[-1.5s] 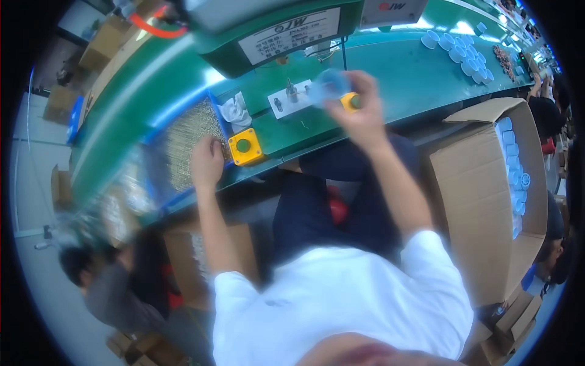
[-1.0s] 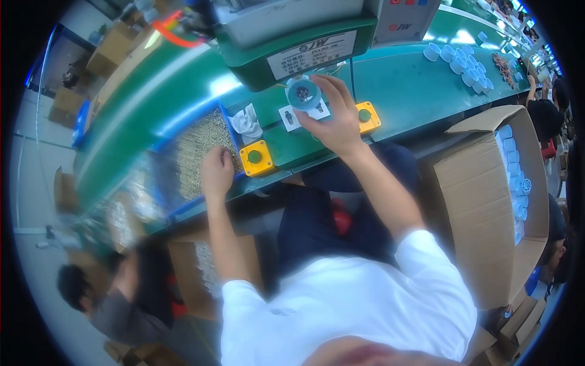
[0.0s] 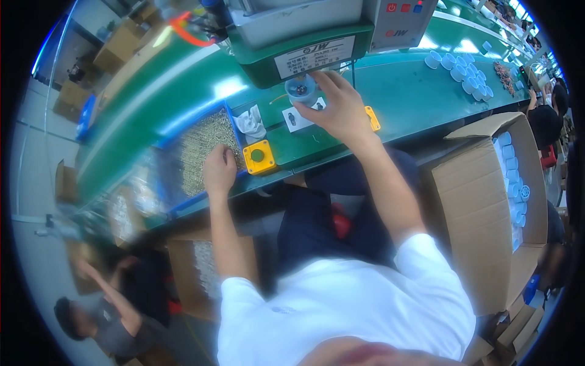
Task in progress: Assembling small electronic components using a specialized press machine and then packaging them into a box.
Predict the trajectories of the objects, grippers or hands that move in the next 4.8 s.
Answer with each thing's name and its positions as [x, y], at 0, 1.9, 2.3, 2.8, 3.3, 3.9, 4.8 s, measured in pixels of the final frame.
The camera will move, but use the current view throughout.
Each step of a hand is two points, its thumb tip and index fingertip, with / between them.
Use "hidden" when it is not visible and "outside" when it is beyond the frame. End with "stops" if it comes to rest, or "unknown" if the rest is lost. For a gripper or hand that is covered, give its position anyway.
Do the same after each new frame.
pale blue plastic cup housing: [301, 90] [304, 102] stops
left hand: [228, 150]/[227, 151] [236, 143]/[234, 141] [239, 141]/[236, 138] [302, 85]/[295, 78] [304, 95]/[298, 87] [266, 159]/[260, 154] [239, 156]/[238, 150]
right hand: [301, 103]/[311, 69] [377, 114]/[373, 108] [377, 116]/[372, 111] [375, 113]/[371, 107] [374, 114]/[370, 108] [369, 128]/[367, 119] [370, 124]/[368, 110]

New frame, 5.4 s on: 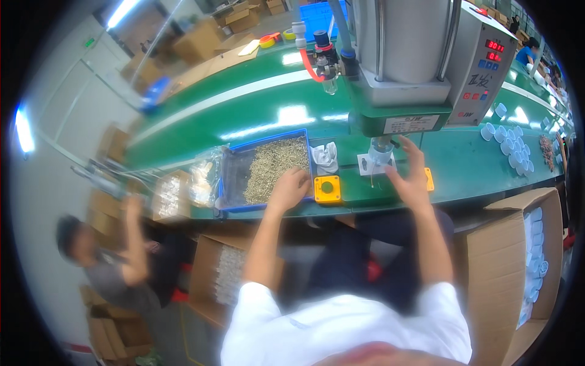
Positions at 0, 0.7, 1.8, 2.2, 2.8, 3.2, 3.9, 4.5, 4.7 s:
pale blue plastic cup housing: [379, 155] [450, 150] [484, 127] [498, 117] stops
pale blue plastic cup housing: [487, 132] [487, 132] [487, 134] [439, 152] [384, 148] stops
left hand: [307, 182]/[306, 179] [303, 179]/[302, 178] [298, 186]/[297, 186] [299, 179]/[299, 177] [305, 179]/[304, 178] [304, 180]/[303, 178] [283, 188]/[282, 184] [273, 187]/[273, 182] [271, 184]/[271, 180]
right hand: [390, 165]/[404, 141] [443, 152]/[457, 142] [479, 138]/[489, 135] [424, 156]/[446, 143] [371, 159]/[388, 135] [372, 153]/[389, 132] [425, 180]/[428, 174] [421, 178]/[420, 173] [424, 179]/[422, 175]

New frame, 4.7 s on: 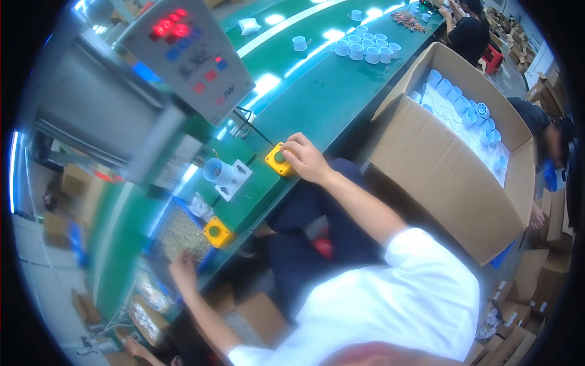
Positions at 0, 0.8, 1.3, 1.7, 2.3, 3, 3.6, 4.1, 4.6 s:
left hand: [190, 256]/[188, 253] [189, 250]/[187, 249] [198, 207]/[196, 205] [212, 165]/[206, 167] [218, 236]/[213, 234] [212, 208]/[208, 206] [214, 208]/[210, 205] [212, 168]/[205, 167] [218, 167]/[212, 165]

